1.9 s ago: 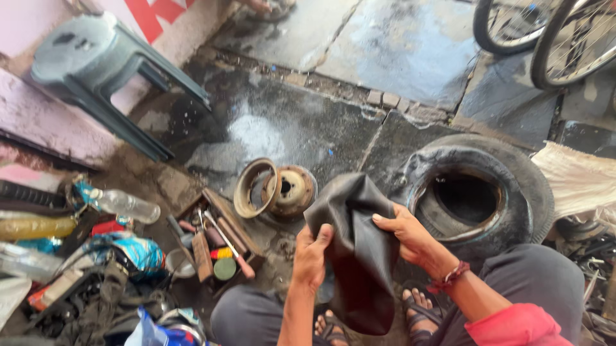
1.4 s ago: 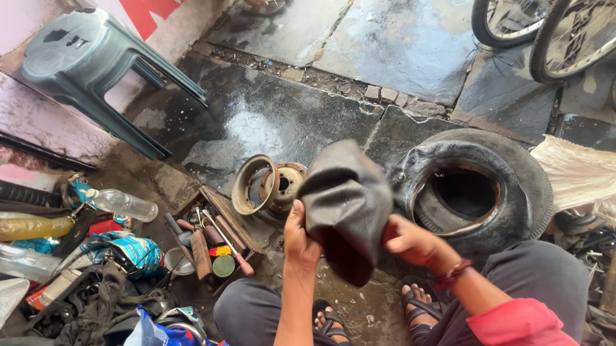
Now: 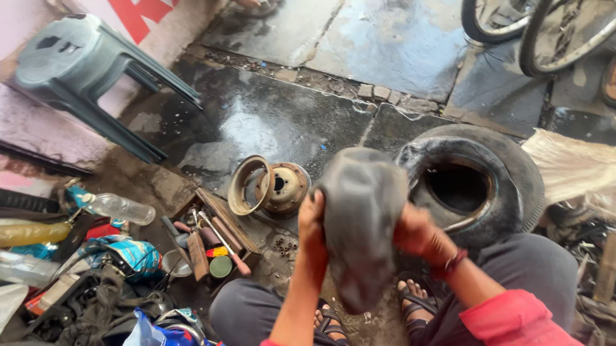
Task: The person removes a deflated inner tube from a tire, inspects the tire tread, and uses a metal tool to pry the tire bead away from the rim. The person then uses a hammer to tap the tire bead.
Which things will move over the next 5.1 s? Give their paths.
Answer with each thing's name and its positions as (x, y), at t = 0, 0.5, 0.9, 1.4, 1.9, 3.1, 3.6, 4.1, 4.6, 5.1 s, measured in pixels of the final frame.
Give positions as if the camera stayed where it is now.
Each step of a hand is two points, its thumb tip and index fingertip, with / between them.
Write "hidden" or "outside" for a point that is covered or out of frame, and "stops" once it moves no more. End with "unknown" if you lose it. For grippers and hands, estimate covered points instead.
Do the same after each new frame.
dull black rubber tube liner: (360, 221) (363, 209) (361, 181) (349, 214) (364, 206) (324, 207) (308, 226) (433, 201) (425, 208) (426, 214)
shiny black inner tube with valve: (457, 190) (457, 190) (457, 190) (457, 190) (457, 190) (456, 195) (443, 179) outside (561, 180) outside
left hand: (320, 192)/(336, 185) (331, 228)/(314, 212) (357, 172)/(352, 169) (345, 216)/(304, 170) (344, 214)/(339, 208) (295, 200)/(292, 194) (310, 195)/(300, 196) (377, 130)/(381, 139) (406, 221)/(365, 185) (387, 212)/(367, 180)
right hand: (402, 216)/(364, 195) (389, 205)/(340, 196) (334, 243)/(325, 221) (376, 197)/(341, 194) (365, 211)/(345, 194) (398, 194)/(407, 190) (428, 151)/(433, 158) outside (602, 192)/outside outside

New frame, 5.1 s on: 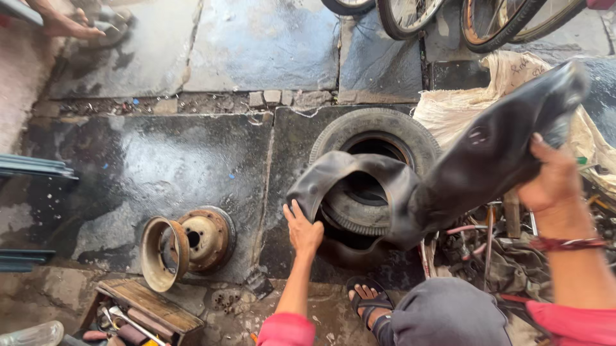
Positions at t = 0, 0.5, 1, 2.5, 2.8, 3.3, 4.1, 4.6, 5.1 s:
dull black rubber tube liner: (354, 207) (339, 227) (346, 253) (337, 222) (327, 214) (331, 199) (342, 195) (339, 198) (345, 207)
shiny black inner tube with valve: (501, 144) (372, 184) (381, 203) (389, 226) (384, 221) (371, 217) (336, 238) stops
left hand: (318, 219)/(288, 194) (309, 220)/(291, 199) (311, 229)/(303, 203) (321, 218)/(336, 197) (316, 214)/(329, 189) (315, 215)/(310, 202) (330, 226)/(322, 211) stops
right hand: (530, 132)/(520, 113) (354, 235)/(335, 219) (332, 232)/(342, 226) (319, 214)/(320, 213) (301, 223)/(305, 214) (352, 258)/(343, 246) (349, 200)/(354, 198) (341, 188)/(346, 185) (307, 100)/(321, 88)

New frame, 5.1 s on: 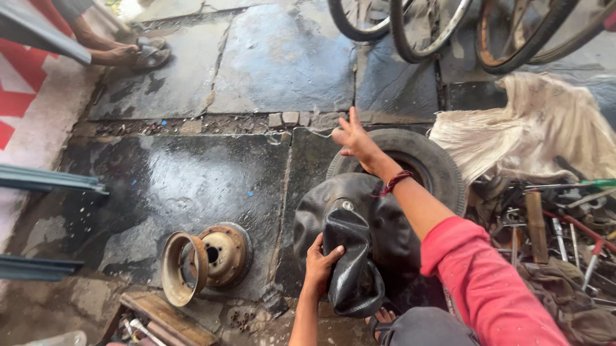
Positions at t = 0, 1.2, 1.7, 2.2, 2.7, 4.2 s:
dull black rubber tube liner: (361, 226) (357, 215) (356, 212) (353, 221) (354, 227) (357, 221)
shiny black inner tube with valve: (351, 259) (351, 261) (351, 258) (373, 247) (363, 248) (357, 225)
left hand: (345, 246)/(338, 227) (346, 244)/(334, 222) (346, 243)/(332, 218) (368, 185)/(358, 183) (363, 225)/(345, 208) (386, 239)/(389, 230)
right hand: (324, 122)/(337, 110) (369, 225)/(369, 222) (365, 216)/(370, 216) (377, 207)/(382, 207) (367, 220)/(375, 219) (377, 249)/(373, 239)

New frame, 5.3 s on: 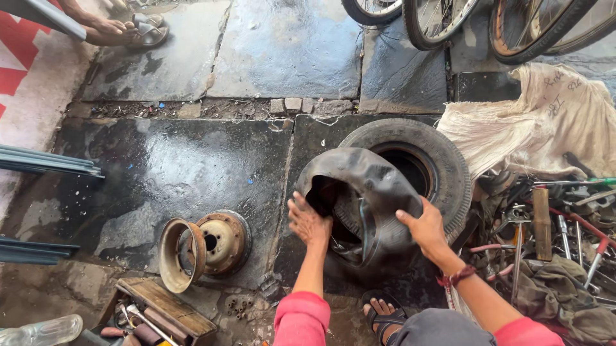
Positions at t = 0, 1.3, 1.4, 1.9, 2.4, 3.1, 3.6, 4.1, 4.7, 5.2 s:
dull black rubber tube liner: (358, 211) (209, 251) stops
small worn treaded tire: (404, 179) (399, 181) (394, 185) (342, 229) (330, 219) (288, 252) (303, 240) (289, 279) (285, 283) (273, 294)
left hand: (332, 213)/(289, 183) (260, 305)/(242, 266) (256, 302)/(237, 266) (313, 261)/(308, 188) (302, 275)/(271, 208) outside/(206, 294) outside/(235, 295) outside/(219, 323) outside/(208, 340) outside
right hand: (393, 208)/(402, 191) (356, 188)/(375, 207) (353, 173)/(374, 194) (311, 198)/(320, 189) (346, 174)/(342, 164) (327, 188)/(319, 187) (347, 162)/(337, 180) (328, 222)/(314, 210) (324, 193)/(304, 213) (314, 198)/(295, 217)

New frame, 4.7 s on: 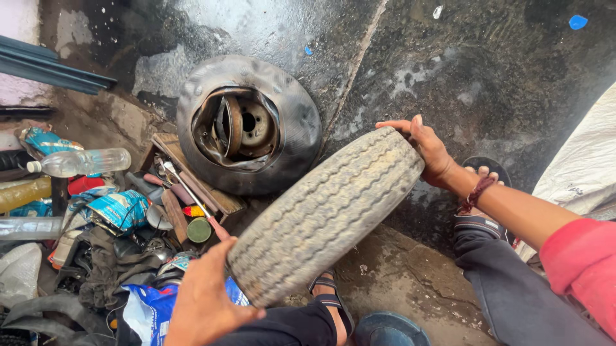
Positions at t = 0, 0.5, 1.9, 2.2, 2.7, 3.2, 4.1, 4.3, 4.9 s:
small worn treaded tire: (325, 216) (307, 220) (309, 245) (321, 232) (320, 224) (306, 241) (310, 246) (309, 242) (336, 226)
left hand: (260, 312)/(234, 235) (248, 325)/(219, 246) (265, 327)/(218, 256) (276, 319)/(222, 260) (278, 321)/(221, 231) (264, 316)/(215, 242) (277, 320)/(219, 235) (271, 319)/(207, 237) (275, 305)/(231, 228)
right hand: (411, 106)/(371, 121) (395, 110)/(356, 124) (386, 233)/(357, 151) (403, 220)/(371, 142) (385, 251)/(347, 157) (392, 234)/(367, 153) (378, 280)/(330, 195) (381, 252)/(360, 166) (379, 268)/(341, 188)

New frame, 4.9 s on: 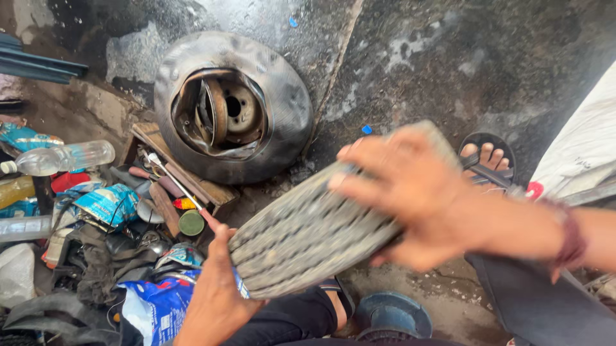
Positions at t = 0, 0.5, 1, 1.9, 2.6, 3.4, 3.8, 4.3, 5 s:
small worn treaded tire: (332, 216) (320, 229) (356, 245) (316, 244) (304, 232) (305, 243) (311, 228) (329, 225) (314, 234)
left hand: (274, 296)/(223, 223) (279, 319)/(224, 231) (321, 301)/(271, 231) (238, 305)/(207, 232) (234, 311)/(194, 245) (241, 317)/(202, 234) (255, 324)/(211, 239) (259, 319)/(221, 235) (252, 328)/(212, 247)
right hand: (379, 260)/(335, 180) (361, 264)/(301, 218) (349, 263)/(326, 208) (424, 236)/(394, 157) (398, 225)/(378, 151) (406, 253)/(367, 174) (402, 207)/(374, 139) (419, 228)/(386, 137) (397, 222)/(378, 148)

